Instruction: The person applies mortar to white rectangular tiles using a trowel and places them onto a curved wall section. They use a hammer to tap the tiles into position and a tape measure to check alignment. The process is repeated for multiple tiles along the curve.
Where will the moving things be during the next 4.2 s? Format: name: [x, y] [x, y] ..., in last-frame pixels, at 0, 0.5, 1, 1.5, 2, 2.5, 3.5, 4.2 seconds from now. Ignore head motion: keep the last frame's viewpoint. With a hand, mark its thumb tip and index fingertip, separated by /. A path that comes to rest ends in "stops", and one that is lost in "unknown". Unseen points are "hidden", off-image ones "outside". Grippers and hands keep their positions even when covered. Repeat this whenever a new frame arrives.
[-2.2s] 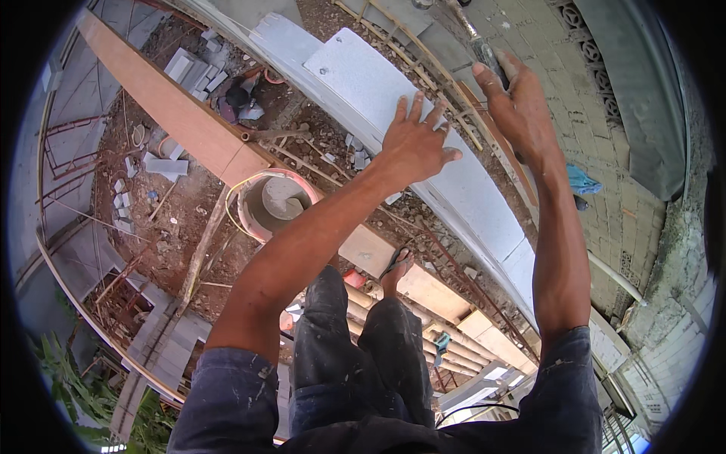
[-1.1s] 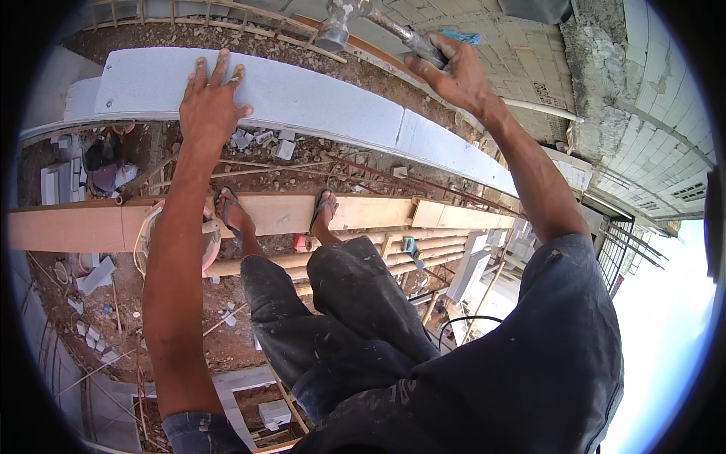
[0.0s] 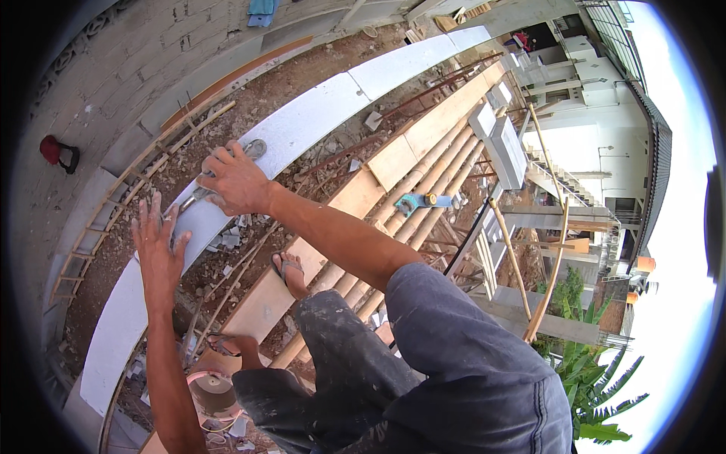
left hand: [182, 233]/[171, 205] [172, 214]/[163, 190] [154, 190]/[143, 169] [148, 182]/[137, 156] [144, 178]/[139, 147] [144, 180]/[132, 150] [155, 191]/[140, 164] [156, 200]/[141, 165]
right hand: [213, 202]/[203, 183] [300, 271]/[306, 254] [258, 336]/[263, 325] [263, 331]/[267, 322] [281, 331]/[280, 321] [272, 335]/[275, 328] [268, 321]/[272, 316] [278, 321]/[287, 314]

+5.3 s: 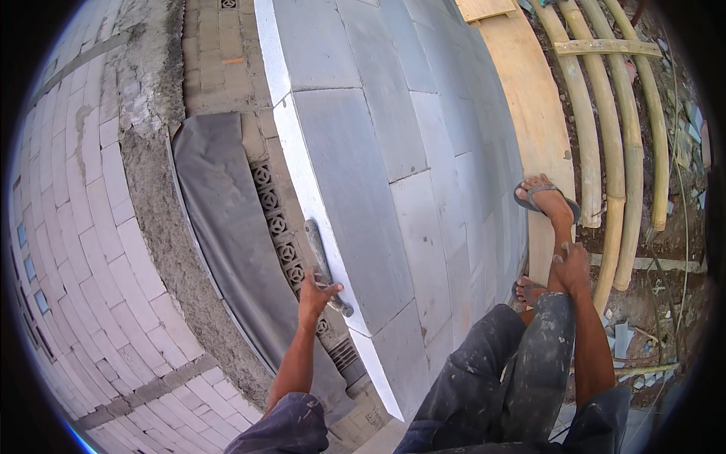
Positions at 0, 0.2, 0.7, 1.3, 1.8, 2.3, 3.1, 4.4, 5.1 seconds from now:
left hand: [342, 287]/[319, 271] [343, 288]/[320, 273] [359, 287]/[336, 269] [363, 295]/[341, 280] [364, 289]/[349, 281] [360, 277]/[354, 261] [352, 260]/[338, 252] [419, 331]/[414, 316] [480, 190]/[470, 167]
right hand: [558, 260]/[567, 248] [562, 259]/[570, 247] [599, 275]/[609, 258] [565, 268]/[583, 250] [566, 290]/[570, 246] [576, 267]/[568, 221] [564, 206]/[547, 174] [550, 80]/[562, 72] [628, 33]/[631, 36]

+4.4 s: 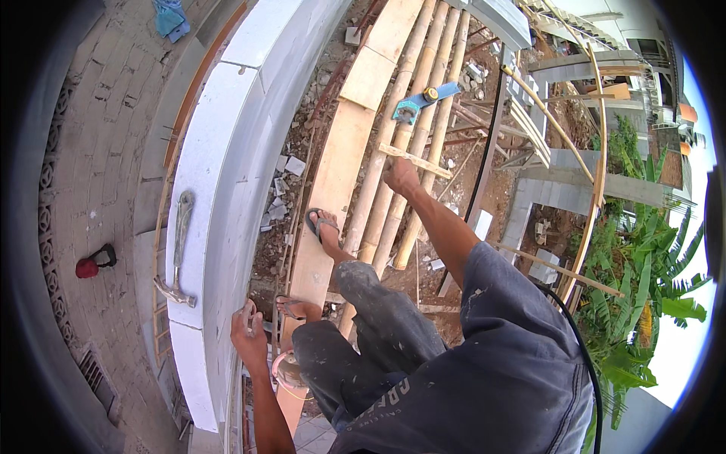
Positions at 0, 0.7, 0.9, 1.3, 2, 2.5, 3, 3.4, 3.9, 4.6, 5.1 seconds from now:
yellow and black tape measure: [431, 94] [431, 94] [431, 94] [424, 93] [440, 172] [443, 222] [455, 247] [380, 338] [297, 396] [271, 390] [293, 419]
left hand: [257, 317]/[250, 304] [338, 215]/[327, 200] [361, 200]/[353, 182] [368, 138]/[370, 124] [394, 128]/[393, 124] [418, 203]/[411, 202] [444, 248]/[444, 245] [431, 347]/[431, 348] [363, 423]/[359, 417] [243, 409]/[242, 407] [225, 410]/[223, 409]
right hand: [381, 172]/[388, 170] [432, 163]/[433, 164] [415, 135]/[420, 134] [412, 102]/[430, 97] [417, 181]/[406, 189] [403, 198]/[408, 220] [435, 212]/[399, 200] [347, 255]/[339, 238] [275, 279]/[274, 259] [262, 296]/[267, 277] [290, 357]/[299, 355]

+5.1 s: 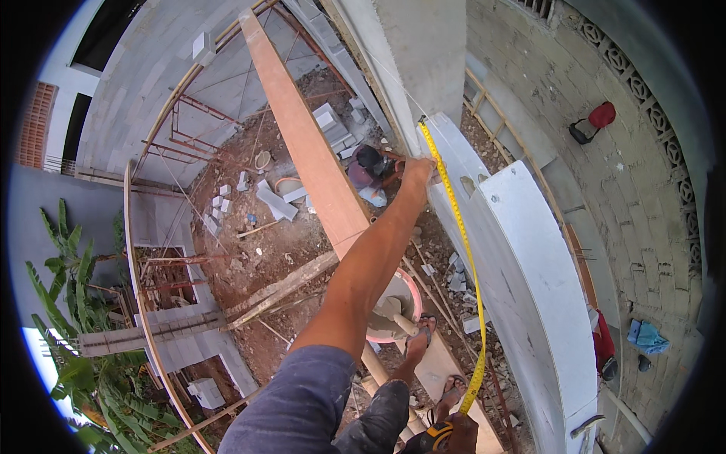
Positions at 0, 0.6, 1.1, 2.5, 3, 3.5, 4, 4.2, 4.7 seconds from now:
yellow and black tape measure: [431, 439] [424, 413] [409, 396] [402, 390] [398, 388] [400, 391] [402, 390] [407, 392] [412, 389]
left hand: [432, 159]/[438, 158] [429, 142]/[435, 141] [433, 135]/[439, 134] [478, 173]/[483, 172] [480, 172]/[481, 166] [479, 176]/[483, 174] [475, 178]/[478, 176] [475, 178]/[478, 175] [475, 174]/[478, 169]
right hand: [452, 416]/[442, 419] [441, 401]/[434, 409] [432, 385]/[418, 393] [442, 391]/[427, 398] [437, 387]/[425, 394] [433, 384]/[421, 393] [437, 384]/[424, 393] [441, 389]/[430, 399] [447, 388]/[436, 397]

